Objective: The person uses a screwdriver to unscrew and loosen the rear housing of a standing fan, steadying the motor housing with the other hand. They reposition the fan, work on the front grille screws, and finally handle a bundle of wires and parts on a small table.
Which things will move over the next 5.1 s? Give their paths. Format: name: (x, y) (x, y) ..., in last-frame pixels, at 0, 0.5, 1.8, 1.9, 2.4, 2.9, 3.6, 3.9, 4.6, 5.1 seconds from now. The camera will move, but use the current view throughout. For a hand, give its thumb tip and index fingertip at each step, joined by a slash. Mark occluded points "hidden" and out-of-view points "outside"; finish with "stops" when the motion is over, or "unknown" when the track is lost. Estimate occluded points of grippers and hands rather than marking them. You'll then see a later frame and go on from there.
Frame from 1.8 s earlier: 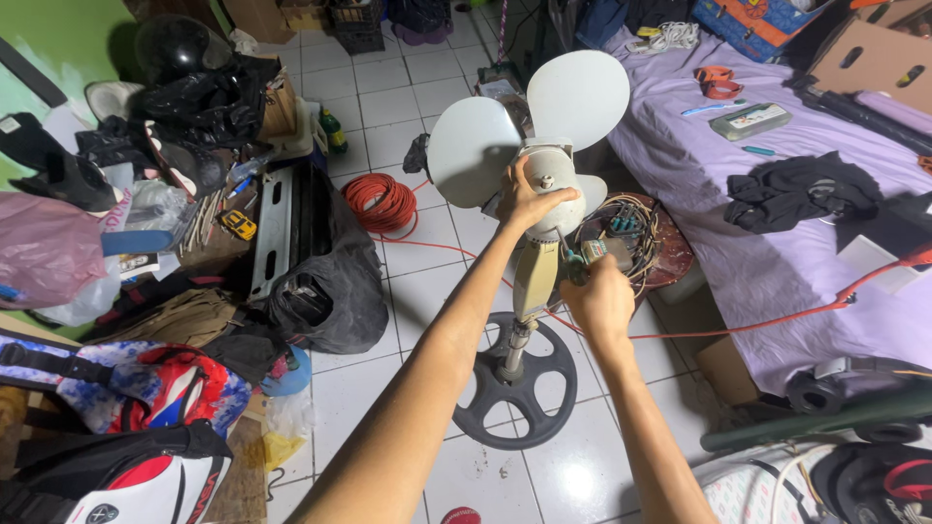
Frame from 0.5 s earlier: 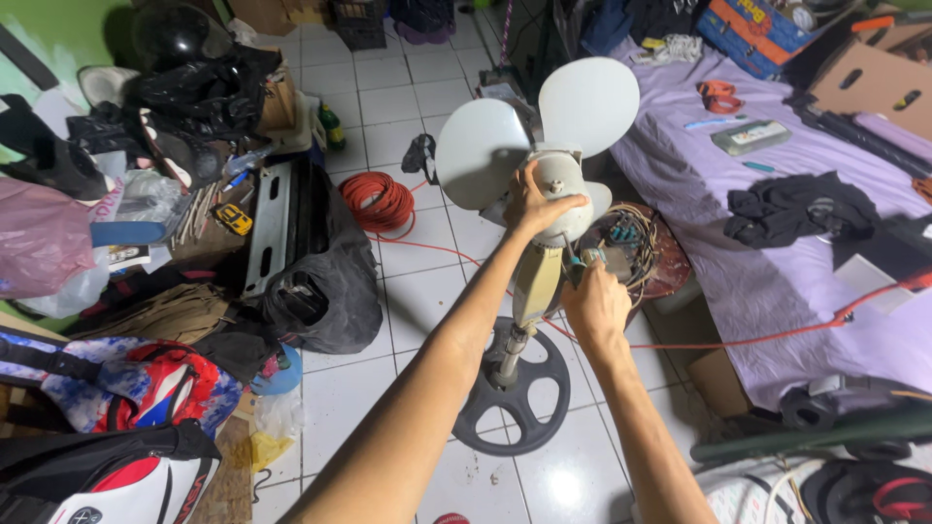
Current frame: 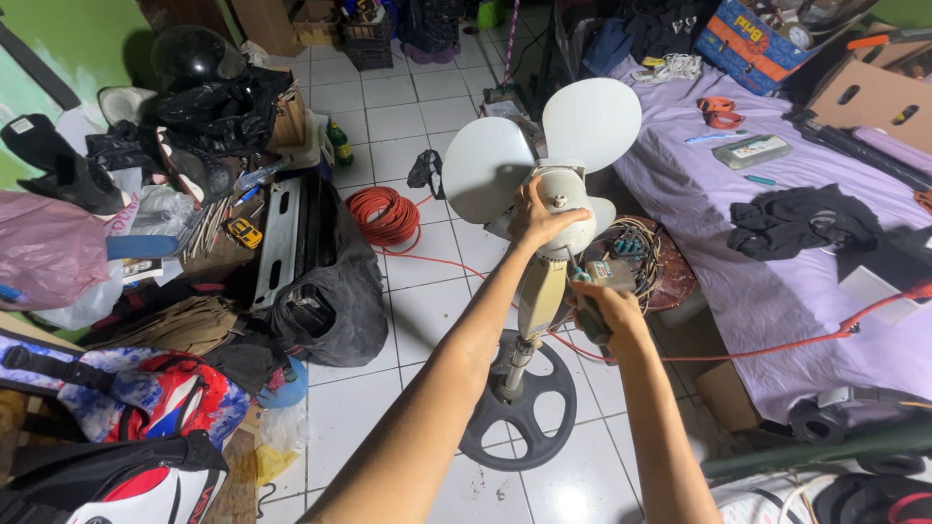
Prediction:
green-handled screwdriver: (584, 295) (615, 332) (604, 319) (597, 317) (578, 307) (585, 314) (577, 292) (586, 289) stops
left hand: (592, 214)/(536, 168) (598, 217)/(533, 175) (594, 213)/(522, 181) (595, 214)/(523, 180) (594, 213)/(524, 179) (589, 215)/(539, 199) (577, 252)/(596, 262) (578, 247)/(600, 254) (580, 247)/(594, 256) (585, 245)/(597, 254)
right hand: (579, 284)/(576, 292) (607, 321)/(603, 333) (595, 334)/(611, 327) (588, 331)/(605, 322) (572, 304)/(577, 310) (592, 293)/(569, 296) (570, 310)/(589, 312) (599, 289)/(587, 294) (576, 296)/(586, 299) (598, 282)/(578, 289)

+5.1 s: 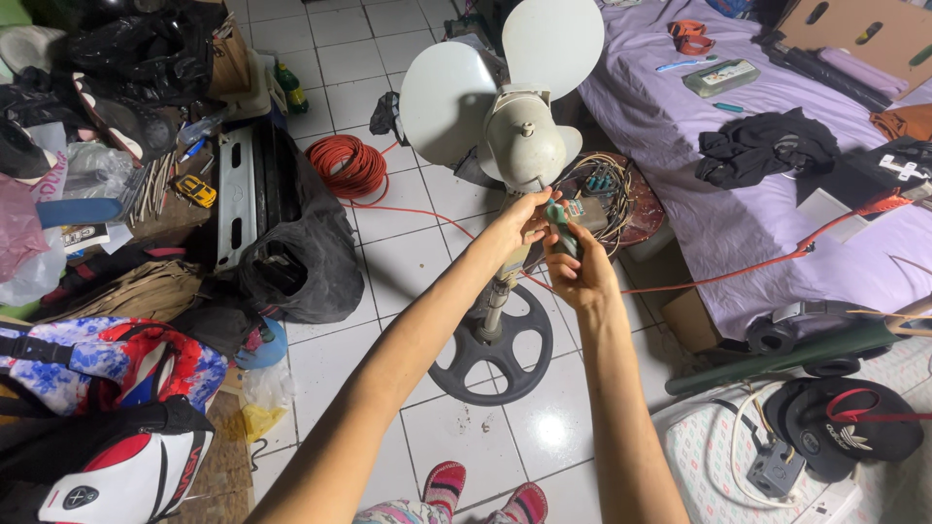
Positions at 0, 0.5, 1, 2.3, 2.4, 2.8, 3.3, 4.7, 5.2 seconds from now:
green-handled screwdriver: (561, 226) (556, 222) (558, 215) (552, 216) (551, 217) (554, 215) (560, 232) (677, 164) outside
left hand: (558, 183)/(569, 191) (558, 186)/(568, 196) (562, 181)/(570, 188) (563, 182)/(574, 185) (563, 184)/(573, 185) (565, 181)/(573, 187) (569, 178)/(582, 189) (654, 108)/(669, 121) (673, 2)/(668, 6)
right hand: (571, 220)/(552, 227) (546, 236)/(559, 230) (549, 232)/(570, 224) (542, 231)/(562, 217) (544, 230)/(560, 215) (557, 216)/(552, 219) (568, 225)/(554, 228) (675, 167)/(673, 162) (685, 16)/(671, 12)

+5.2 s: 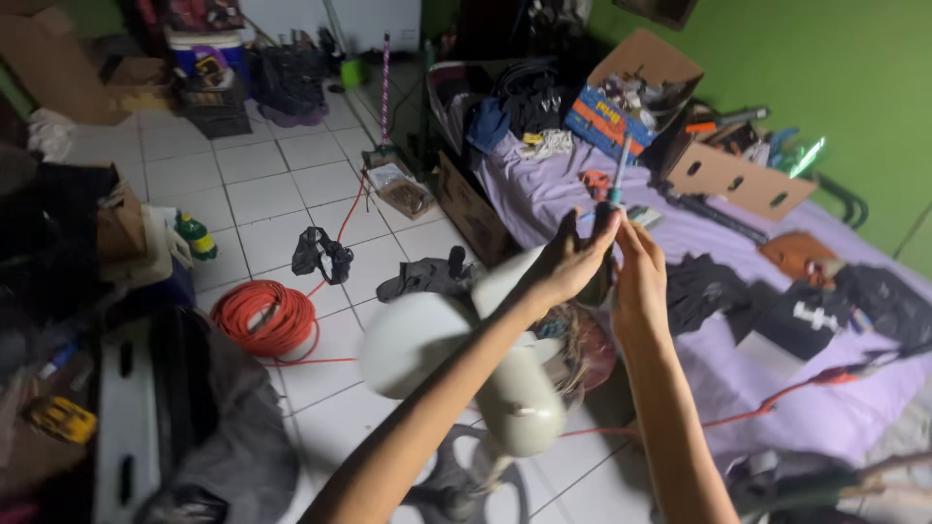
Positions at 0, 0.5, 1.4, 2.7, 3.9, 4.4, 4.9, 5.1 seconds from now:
green-handled screwdriver: (612, 201) (536, 200) (570, 240) (514, 348) (572, 376) (563, 370) stops
left hand: (618, 215)/(604, 201) (526, 221)/(522, 214) (569, 253)/(557, 259) (526, 354)/(523, 356) (552, 396)/(568, 379) (540, 401)/(551, 400) (538, 406)/(537, 397) (538, 405)/(538, 392)
right hand: (629, 223)/(613, 216) (547, 187)/(531, 188) (585, 209)/(582, 204) (541, 381)/(543, 381) (562, 372)/(577, 389) (558, 373)/(569, 369) stops

